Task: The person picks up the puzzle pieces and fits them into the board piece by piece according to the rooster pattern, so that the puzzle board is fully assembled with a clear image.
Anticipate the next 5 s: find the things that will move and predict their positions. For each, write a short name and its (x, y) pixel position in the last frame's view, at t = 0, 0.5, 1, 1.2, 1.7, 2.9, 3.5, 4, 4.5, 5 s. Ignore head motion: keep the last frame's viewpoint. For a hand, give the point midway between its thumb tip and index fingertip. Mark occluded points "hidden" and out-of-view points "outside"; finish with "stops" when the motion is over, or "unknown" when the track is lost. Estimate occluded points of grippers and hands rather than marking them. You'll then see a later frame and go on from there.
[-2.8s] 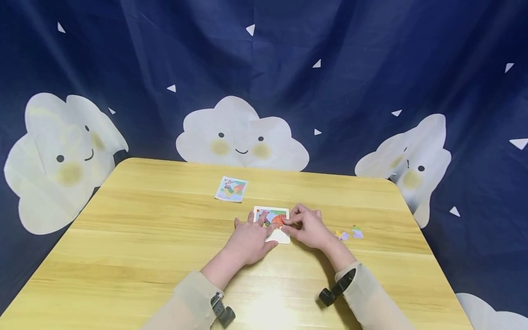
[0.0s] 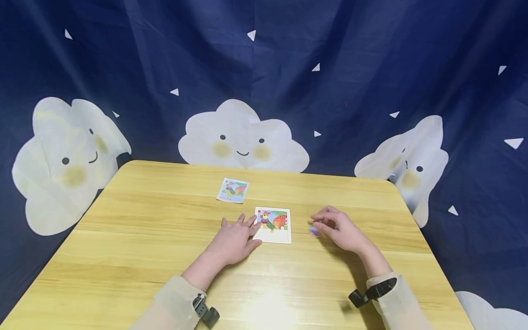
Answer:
lilac corner puzzle piece: (315, 230) (315, 230) (315, 229) (315, 230) (316, 231) (316, 234) (315, 234) (308, 231) (300, 230) (292, 229)
right hand: (312, 223) (310, 231) (311, 231) (311, 231) (312, 233) (312, 235) (311, 235) (306, 231) (297, 231) (289, 231)

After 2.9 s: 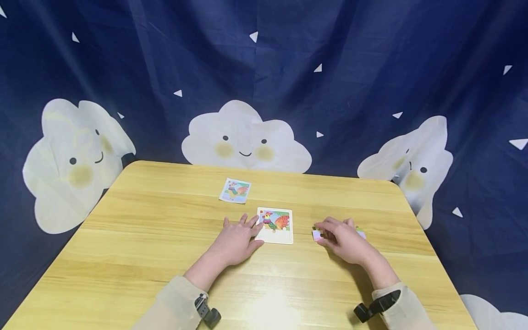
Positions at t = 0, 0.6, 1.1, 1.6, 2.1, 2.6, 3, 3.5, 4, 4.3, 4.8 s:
lilac corner puzzle piece: (318, 235) (317, 234) (310, 232) (302, 230) (293, 229) (281, 231) (273, 229) (268, 231) (264, 231) stops
right hand: (314, 235) (313, 236) (307, 232) (299, 232) (290, 231) (277, 233) (269, 232) (263, 232) (260, 233) stops

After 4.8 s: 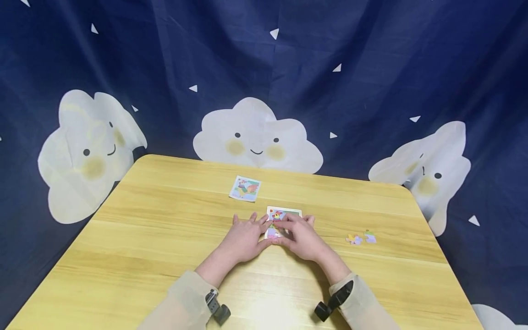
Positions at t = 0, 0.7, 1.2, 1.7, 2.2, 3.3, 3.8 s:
right hand: (270, 235) (272, 232) (271, 232) (271, 233) (272, 233) (323, 231) (345, 237)

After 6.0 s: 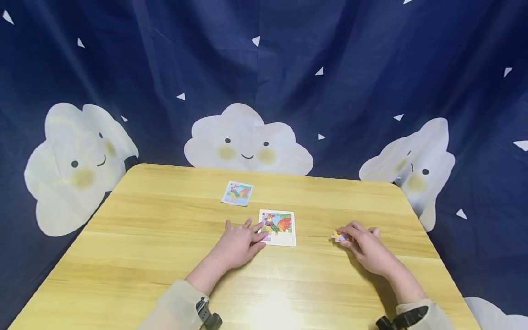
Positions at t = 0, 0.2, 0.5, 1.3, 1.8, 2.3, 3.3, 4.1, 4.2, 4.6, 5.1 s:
yellow and lilac puzzle piece: (339, 237) (332, 235) (323, 234) (298, 235) (284, 234) (277, 234) stops
right hand: (338, 239) (332, 237) (322, 236) (296, 238) (283, 237) (275, 236) (272, 237) (276, 238) stops

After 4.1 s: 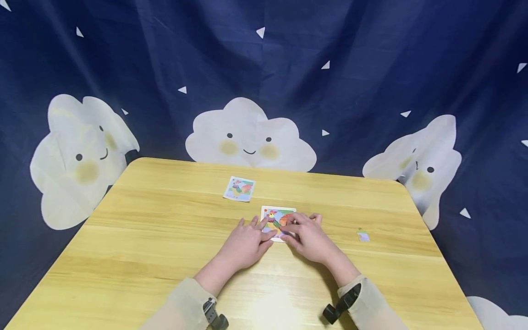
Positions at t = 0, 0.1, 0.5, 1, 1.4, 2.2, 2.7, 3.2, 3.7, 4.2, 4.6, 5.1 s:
right hand: (278, 235) (279, 235) (279, 237) (280, 235) (294, 237) (329, 242) (350, 236) (358, 235) stops

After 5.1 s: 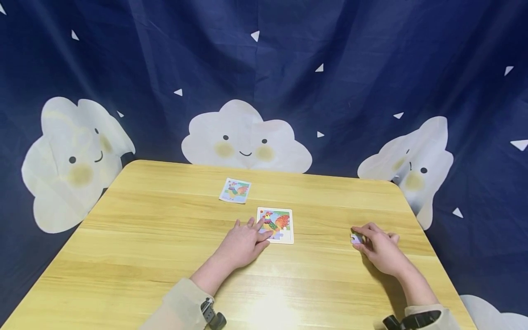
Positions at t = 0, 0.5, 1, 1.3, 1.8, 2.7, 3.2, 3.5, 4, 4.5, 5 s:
green and lilac puzzle piece: (356, 238) (348, 234) (332, 232) (322, 232) (308, 233) (286, 232) stops
right hand: (353, 238) (346, 233) (329, 232) (319, 232) (305, 233) (283, 234) stops

